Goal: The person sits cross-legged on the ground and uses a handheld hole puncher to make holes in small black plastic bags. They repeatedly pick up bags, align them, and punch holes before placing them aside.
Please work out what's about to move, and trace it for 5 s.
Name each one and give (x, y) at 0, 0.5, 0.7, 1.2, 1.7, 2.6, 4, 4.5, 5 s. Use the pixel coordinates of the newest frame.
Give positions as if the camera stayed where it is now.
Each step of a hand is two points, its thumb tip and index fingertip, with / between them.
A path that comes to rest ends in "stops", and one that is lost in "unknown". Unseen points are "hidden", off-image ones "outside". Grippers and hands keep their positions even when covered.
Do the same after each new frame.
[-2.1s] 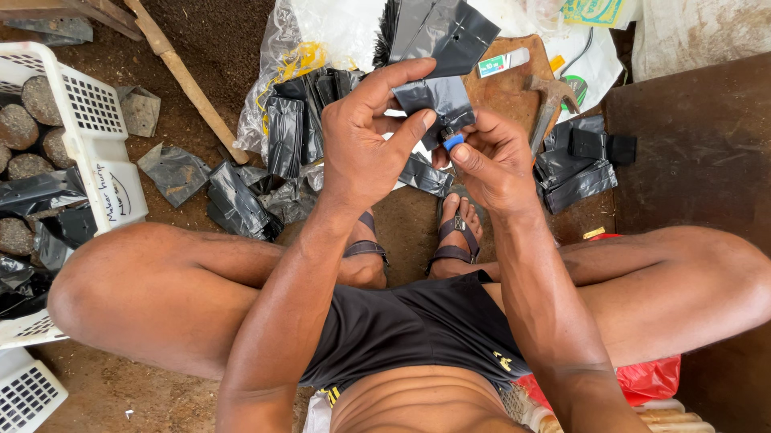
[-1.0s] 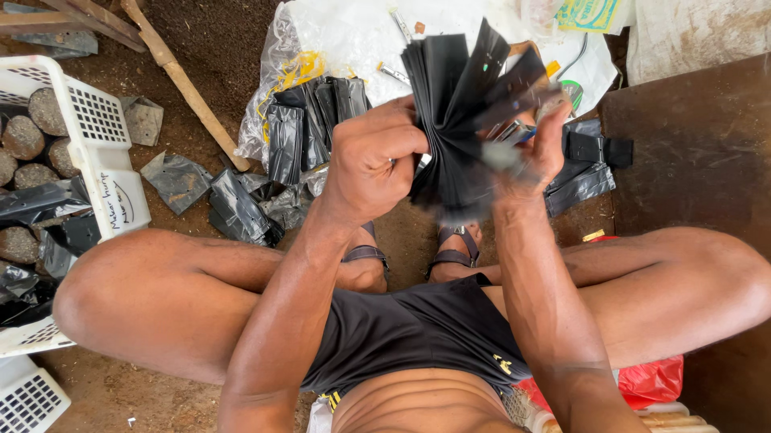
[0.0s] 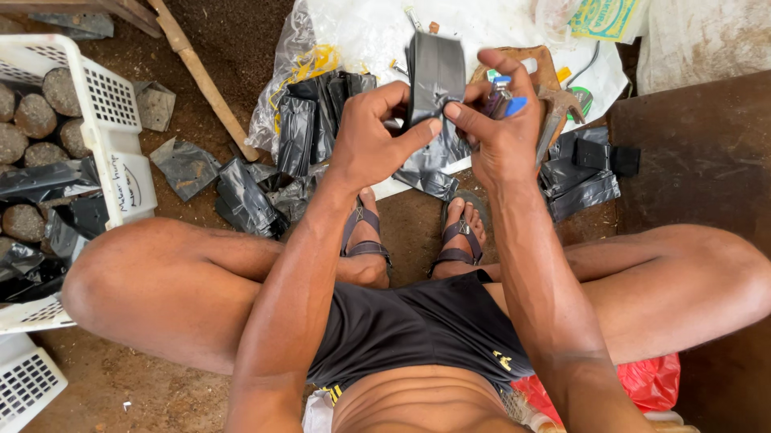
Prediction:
small blue and metal stapler-like punch: (501, 101) (479, 85) (430, 116) (394, 147) (435, 173) (431, 169) (465, 106) (482, 108) (481, 113)
stack of black plastic bags: (436, 94) (433, 77) (396, 112) (356, 81) stops
stack of black plastic bags: (428, 182) (428, 182) (428, 182) (428, 182) (428, 182) (388, 120) hidden outside outside
left hand: (434, 126)/(423, 122) (415, 103)/(388, 46) (361, 35)/(339, 55) (356, 95)/(342, 86) (387, 138)/(374, 129) (387, 170)/(394, 165) (416, 106)/(423, 88) (414, 89)/(424, 74) (405, 88)/(416, 77)
right hand: (449, 110)/(483, 62) (448, 78)/(451, 61) (404, 116)/(408, 115) (387, 147)/(388, 145) (429, 185)/(437, 170) (424, 180)/(425, 160) (431, 112)/(433, 108) (439, 113)/(452, 103) (448, 105)/(453, 99)

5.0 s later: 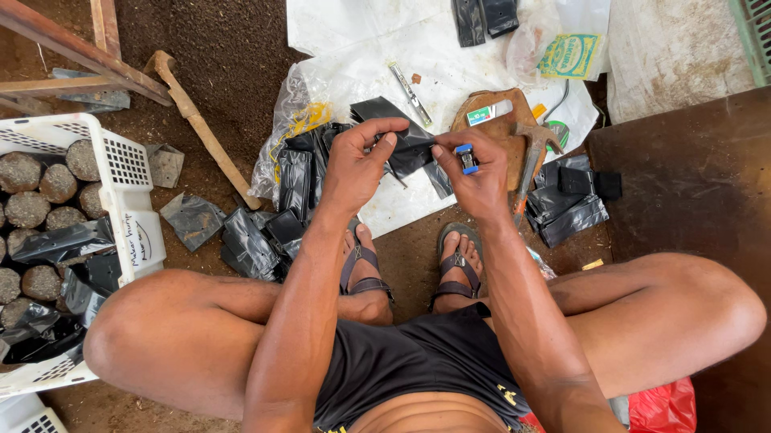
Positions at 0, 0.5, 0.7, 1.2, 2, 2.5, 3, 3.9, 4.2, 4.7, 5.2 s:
small blue and metal stapler-like punch: (466, 159) (482, 139) (486, 141) (469, 157) (468, 166) (470, 167) (450, 178) (442, 177) (446, 175) stops
stack of black plastic bags: (398, 135) (419, 154) (417, 151) (413, 135) (395, 136) (400, 137) (376, 121) (400, 117) stops
left hand: (394, 138)/(404, 127) (399, 168)/(422, 144) (411, 147)/(419, 147) (392, 133)/(404, 144) (393, 134)/(405, 138) (402, 142)/(403, 131) (408, 155)/(385, 110) (418, 161)/(398, 111) (423, 165)/(403, 113) stops
right hand: (435, 152)/(440, 146) (450, 133)/(449, 136) (453, 138)/(445, 126) (432, 162)/(441, 159) (433, 172)/(443, 171) (433, 174)/(441, 159) (461, 180)/(433, 158) (442, 185)/(435, 161) (447, 184)/(438, 162) stops

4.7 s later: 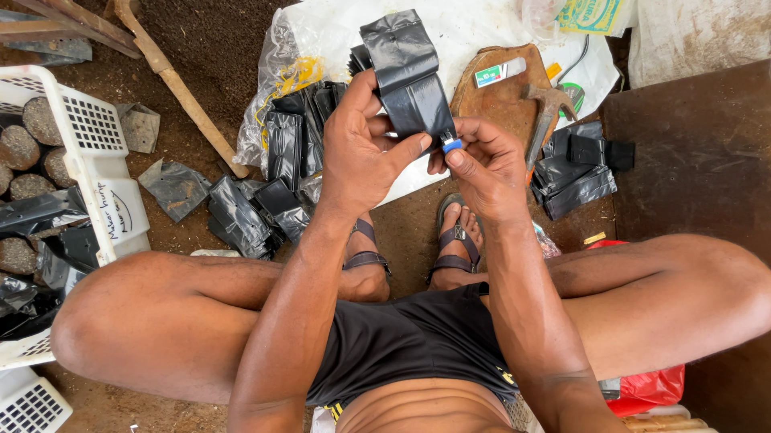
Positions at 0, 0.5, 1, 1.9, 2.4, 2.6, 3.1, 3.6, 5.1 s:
small blue and metal stapler-like punch: (451, 143) (451, 142) (456, 144) (444, 152) (486, 157) (501, 146) (484, 143) (501, 139) (447, 144)
stack of black plastic bags: (407, 78) (407, 77) (410, 84) (413, 84) (420, 98) (416, 105) (409, 106) (408, 96) (396, 83)
left hand: (427, 137)/(405, 74) (428, 135)/(405, 74) (421, 122)/(407, 78) (427, 119)/(411, 78) (407, 133)/(414, 80) (413, 108)/(421, 109) (387, 97)/(403, 123) (401, 102)/(403, 115) (423, 130)/(401, 92)
right hand: (451, 153)/(445, 127) (451, 153)/(445, 127) (459, 156)/(452, 132) (445, 162)/(441, 140) (459, 182)/(445, 145) (449, 158)/(458, 115) (441, 141)/(453, 148) (455, 127)/(463, 134) (445, 156)/(441, 130)

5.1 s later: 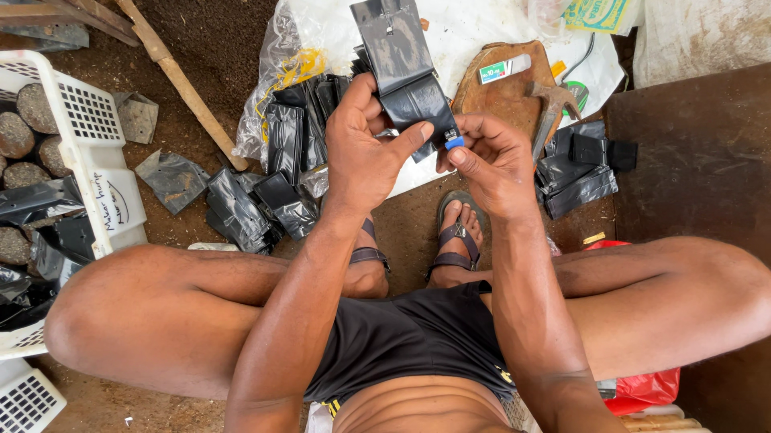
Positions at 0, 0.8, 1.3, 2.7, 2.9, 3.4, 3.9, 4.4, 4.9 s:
small blue and metal stapler-like punch: (453, 141) (448, 152) (445, 151) (501, 146) (507, 141) (506, 143) (491, 143) (444, 148) (445, 143)
stack of black plastic bags: (404, 77) (409, 79) (410, 77) (407, 97) (407, 94) (406, 95) (397, 93) (377, 77) (391, 78)
left hand: (430, 126)/(408, 86) (433, 118)/(413, 88) (432, 117)/(414, 88) (385, 93)/(403, 118) (388, 96)/(404, 116) (391, 91)/(396, 115) (407, 103)/(401, 95) (411, 112)/(385, 77) (425, 124)/(400, 85)
right hand: (451, 153)/(447, 126) (449, 163)/(444, 139) (446, 163)/(442, 139) (460, 126)/(468, 128) (461, 131)/(468, 137) (459, 128)/(464, 125) (449, 141)/(455, 144) (445, 156)/(434, 130) (446, 153)/(441, 125)

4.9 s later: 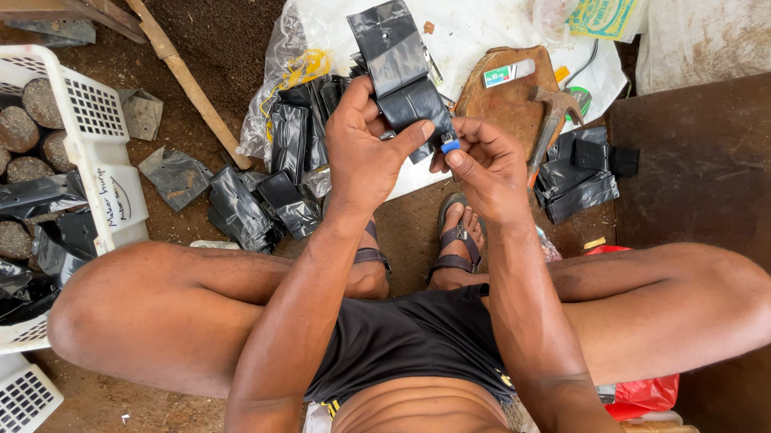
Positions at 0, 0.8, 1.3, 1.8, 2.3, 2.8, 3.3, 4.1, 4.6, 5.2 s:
small blue and metal stapler-like punch: (449, 144) (449, 153) (445, 153) (470, 155) (495, 141) (500, 154) (490, 141) (449, 147) (457, 143) (463, 135)
stack of black plastic bags: (399, 79) (403, 79) (410, 83) (408, 84) (407, 88) (407, 93) (403, 83) (401, 71) (415, 70) (421, 73)
left hand: (431, 126)/(407, 87) (424, 114)/(406, 87) (432, 117)/(412, 93) (428, 116)/(410, 89) (405, 105)/(411, 103) (396, 92)/(402, 115) (391, 79)/(405, 93) (398, 68)/(403, 75) (413, 78)/(417, 80) (421, 81)/(420, 89)
right hand: (451, 155)/(446, 127) (450, 161)/(442, 139) (447, 162)/(440, 140) (456, 169)/(449, 138) (445, 148)/(464, 126) (458, 130)/(464, 132) (453, 128)/(457, 132) (452, 158)/(447, 130) (455, 154)/(453, 124) (461, 143)/(461, 120)

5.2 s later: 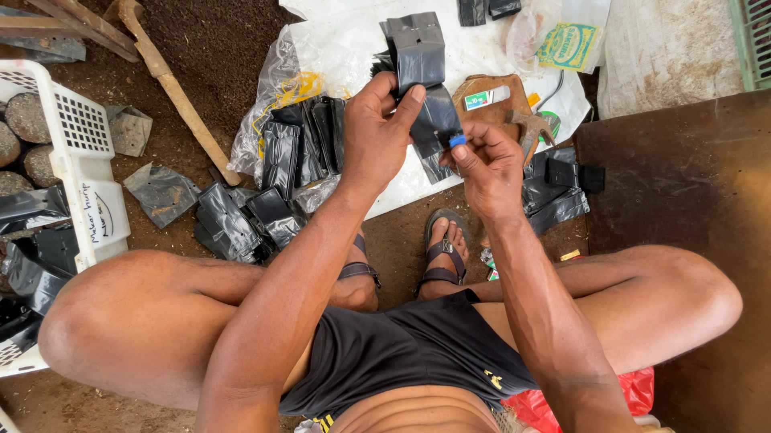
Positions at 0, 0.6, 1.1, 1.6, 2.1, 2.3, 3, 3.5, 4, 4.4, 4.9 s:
small blue and metal stapler-like punch: (457, 141) (458, 144) (455, 154) (450, 152) (447, 149) (449, 153) (500, 147) (503, 146) (456, 149) (454, 147) (457, 143)
stack of black plastic bags: (422, 82) (426, 86) (426, 84) (428, 84) (427, 86) (425, 88) (428, 96) (427, 100) (405, 80) (420, 85) (424, 86)
left hand: (422, 89)/(420, 97) (426, 91)/(427, 96) (425, 90)/(427, 93) (427, 90)/(429, 92) (427, 92)/(429, 97) (424, 92)/(424, 104) (419, 97)/(425, 117) (418, 99)/(423, 110) (399, 81)/(404, 94) (412, 84)/(415, 99) (415, 86)/(418, 101)
right hand: (456, 148)/(454, 128) (457, 153)/(455, 136) (455, 163)/(454, 145) (450, 161)/(449, 141) (445, 158)/(445, 139) (455, 164)/(451, 143) (459, 138)/(469, 137) (469, 138)/(472, 142) (458, 151)/(448, 131) stops

